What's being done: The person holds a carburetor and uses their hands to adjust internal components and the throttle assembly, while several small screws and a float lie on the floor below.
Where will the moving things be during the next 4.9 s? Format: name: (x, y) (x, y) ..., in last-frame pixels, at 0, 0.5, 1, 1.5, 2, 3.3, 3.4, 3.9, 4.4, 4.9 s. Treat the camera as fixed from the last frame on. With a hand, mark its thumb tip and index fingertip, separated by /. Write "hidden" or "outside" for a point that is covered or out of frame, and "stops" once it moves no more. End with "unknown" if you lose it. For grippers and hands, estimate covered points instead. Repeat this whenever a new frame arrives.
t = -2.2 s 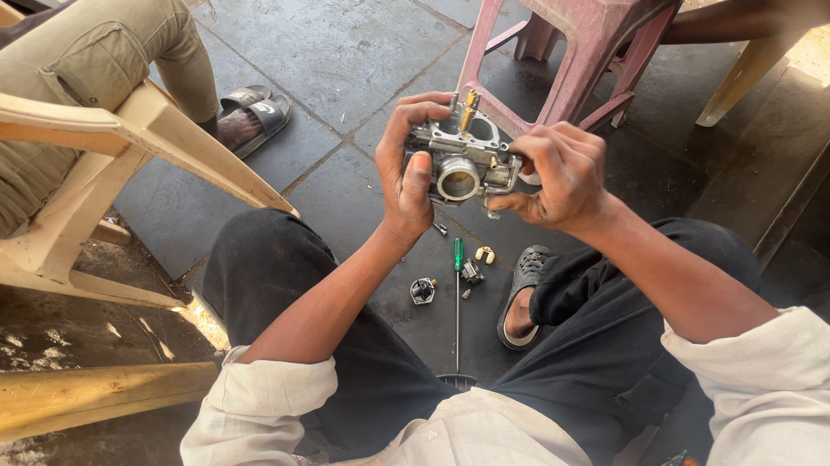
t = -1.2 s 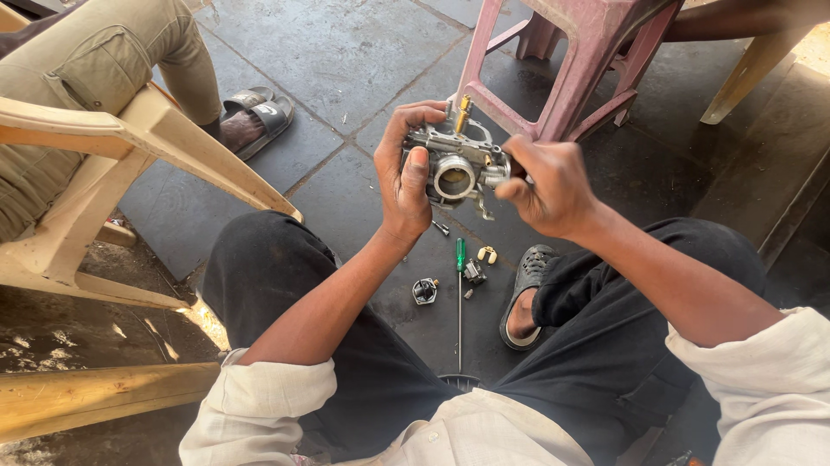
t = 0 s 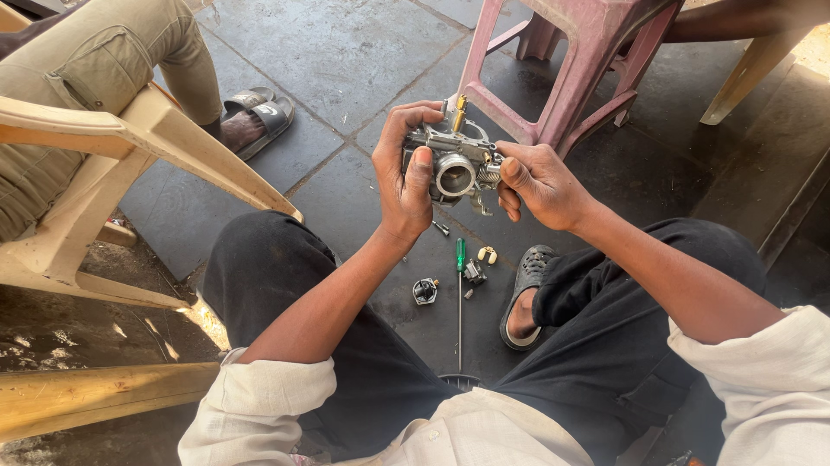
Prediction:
left hand: (422, 151)/(440, 122) (423, 153)/(440, 124) (426, 158)/(442, 125) (411, 126)/(434, 106) (414, 121)/(446, 115) (414, 126)/(444, 117) (413, 125)/(440, 116) (415, 131)/(440, 118) stops
right hand: (515, 167)/(501, 189) (512, 162)/(480, 181) (514, 161)/(483, 184) (486, 188)/(499, 158) (479, 188)/(503, 145) (493, 185)/(506, 152) (494, 178)/(504, 153) (499, 163)/(499, 155) (503, 162)/(498, 159) (492, 187)/(503, 161)

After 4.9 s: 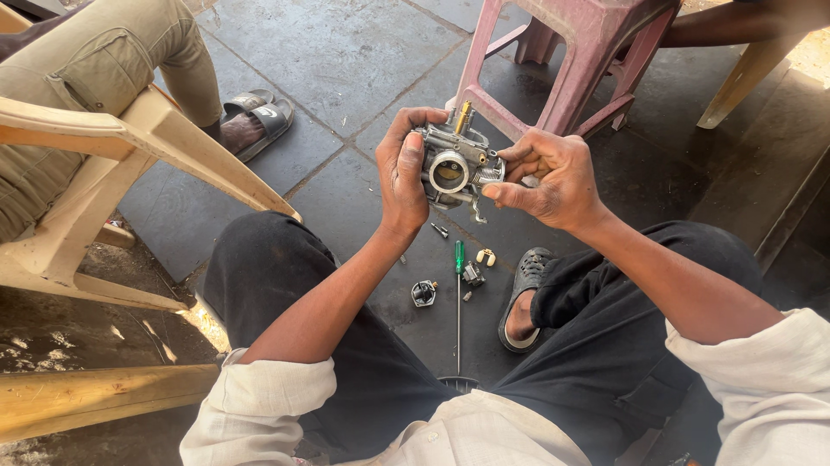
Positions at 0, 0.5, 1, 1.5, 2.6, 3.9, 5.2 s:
silver metal carburetor: (455, 162) (454, 160) (459, 159) (458, 162) (460, 142) (457, 133) (466, 141)
left hand: (413, 137)/(442, 124) (413, 136)/(437, 121) (412, 141)/(441, 117) (413, 144)/(442, 120) (411, 104)/(457, 93) (415, 100)/(452, 92) (424, 106)/(459, 99)
right hand: (492, 190)/(503, 164) (481, 200)/(498, 159) (476, 200)/(512, 153) (480, 210)/(514, 167) (490, 182)/(502, 145) (504, 168)/(502, 137) (498, 182)/(523, 146)

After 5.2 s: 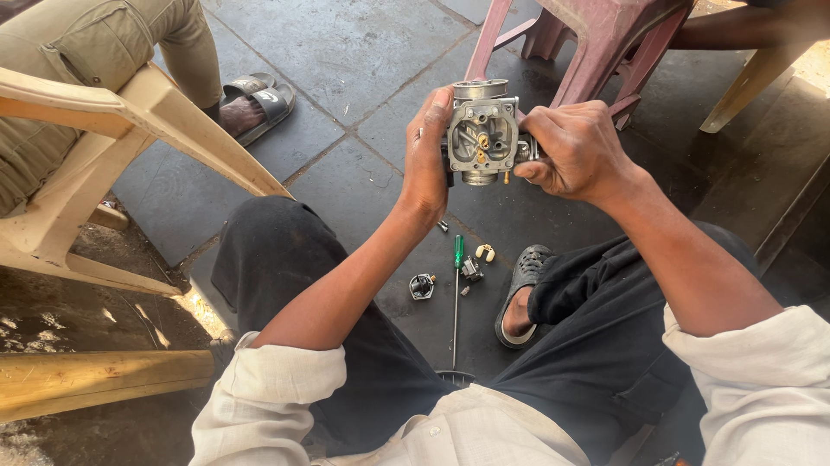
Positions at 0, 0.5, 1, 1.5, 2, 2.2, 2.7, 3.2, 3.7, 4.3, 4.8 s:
silver metal carburetor: (481, 133) (480, 133) (481, 135) (481, 135) (471, 126) (471, 124) (472, 125) (479, 126) (474, 118) (476, 125) (472, 118)
left hand: (441, 95)/(475, 90) (448, 101)/(469, 85) (455, 109)/(471, 90) (452, 106)/(473, 89) (425, 88)/(459, 94) (422, 88)/(444, 86) (429, 89)/(462, 81) (450, 109)/(465, 81) (439, 103)/(457, 71) (450, 116)/(457, 80) (431, 93)/(452, 73)
right hand: (513, 176)/(538, 140) (512, 175)/(519, 139) (533, 156)/(499, 151) (534, 142)/(493, 152) (515, 174)/(525, 133) (520, 160)/(528, 140) (523, 151)/(512, 159) (542, 135)/(516, 174) (534, 139)/(519, 169) (537, 135)/(517, 171) (545, 130)/(521, 128)

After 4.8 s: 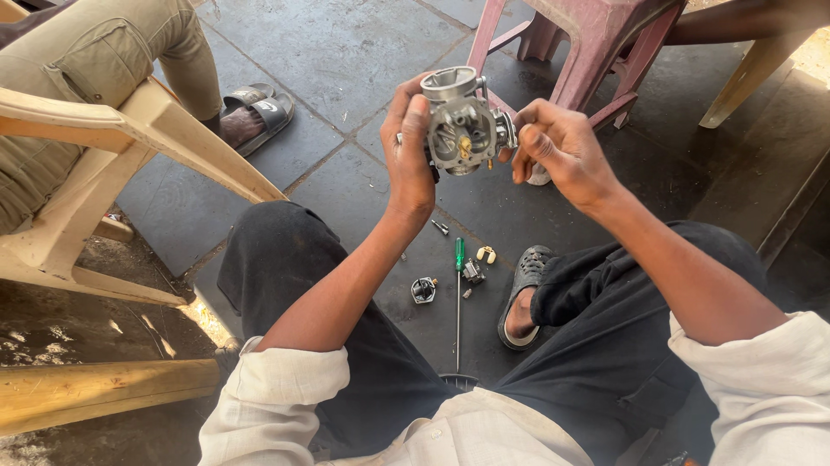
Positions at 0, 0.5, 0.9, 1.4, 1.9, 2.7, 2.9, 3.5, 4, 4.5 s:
silver metal carburetor: (460, 124) (459, 130) (462, 134) (464, 138) (460, 136) (462, 140) (461, 139) (455, 134) (462, 138) (471, 141)
left hand: (418, 101)/(441, 80) (415, 103)/(445, 88) (425, 108)/(449, 88) (433, 124)/(450, 94) (424, 111)/(448, 91) (427, 112)/(452, 98) (427, 111)/(450, 94) (416, 107)/(439, 93) (429, 118)/(444, 98) (458, 142)/(459, 99)
right hand: (532, 134)/(511, 132) (503, 175)/(498, 118) (503, 178)/(499, 124) (506, 174)/(498, 133) (497, 180)/(496, 127) (498, 174)/(503, 130) (497, 180)/(500, 132) (498, 165)/(495, 127) (511, 154)/(508, 126) (524, 137)/(519, 127)

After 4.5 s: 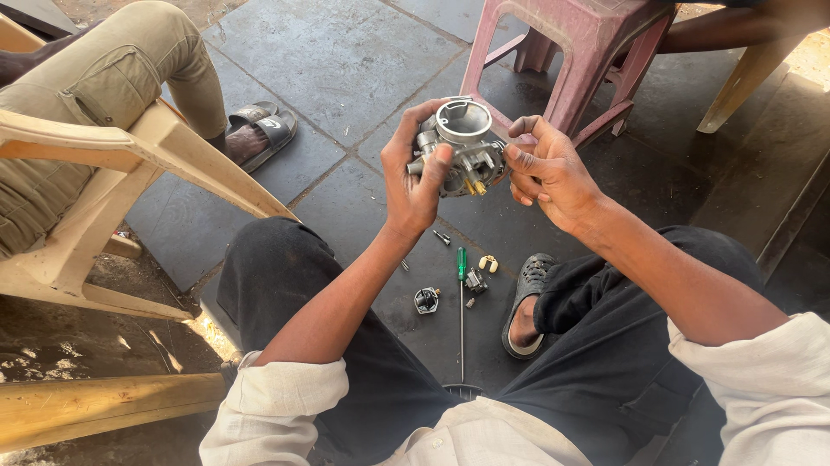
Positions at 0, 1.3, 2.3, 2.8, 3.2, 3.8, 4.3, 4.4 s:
silver metal carburetor: (463, 148) (453, 146) (450, 146) (453, 149) (452, 147) (458, 147) (428, 129) (419, 128)
left hand: (449, 149)/(450, 108) (414, 123)/(437, 106) (409, 119)/(435, 102) (411, 122)/(440, 107) (411, 128)/(436, 104) (427, 141)/(442, 109) (372, 119)/(409, 92) (362, 109)/(397, 95)
right hand: (514, 143)/(511, 133) (501, 176)/(493, 141) (486, 185)/(491, 142) (491, 186)/(512, 170) (497, 176)/(496, 186) (516, 158)/(522, 196) (536, 125)/(536, 177) (521, 143)/(515, 175)

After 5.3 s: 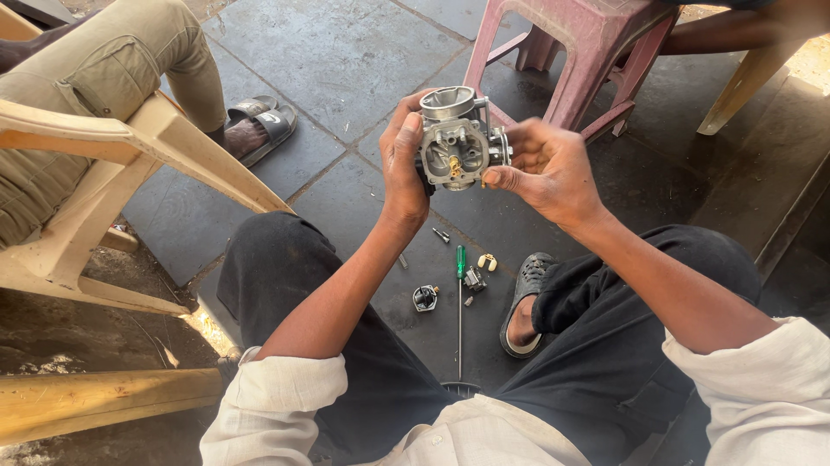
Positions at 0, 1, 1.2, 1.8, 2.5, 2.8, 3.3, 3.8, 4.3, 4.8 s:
silver metal carburetor: (455, 141) (455, 149) (492, 185) (446, 149) (452, 151) (455, 153) (459, 151) (463, 153) (465, 157) (452, 149)
left hand: (412, 117)/(442, 96) (418, 126)/(443, 102) (498, 203)/(495, 142) (398, 115)/(437, 109) (409, 119)/(443, 109) (415, 123)/(444, 110) (426, 139)/(448, 108) (437, 162)/(448, 111) (454, 185)/(454, 119) (411, 120)/(441, 108)
right hand: (489, 176)/(493, 143) (497, 188)/(495, 141) (518, 143)/(519, 150) (482, 191)/(484, 143) (489, 197)/(490, 154) (494, 191)/(492, 153) (505, 174)/(489, 148) (517, 165)/(492, 147) (523, 160)/(499, 139) (496, 183)/(490, 144)

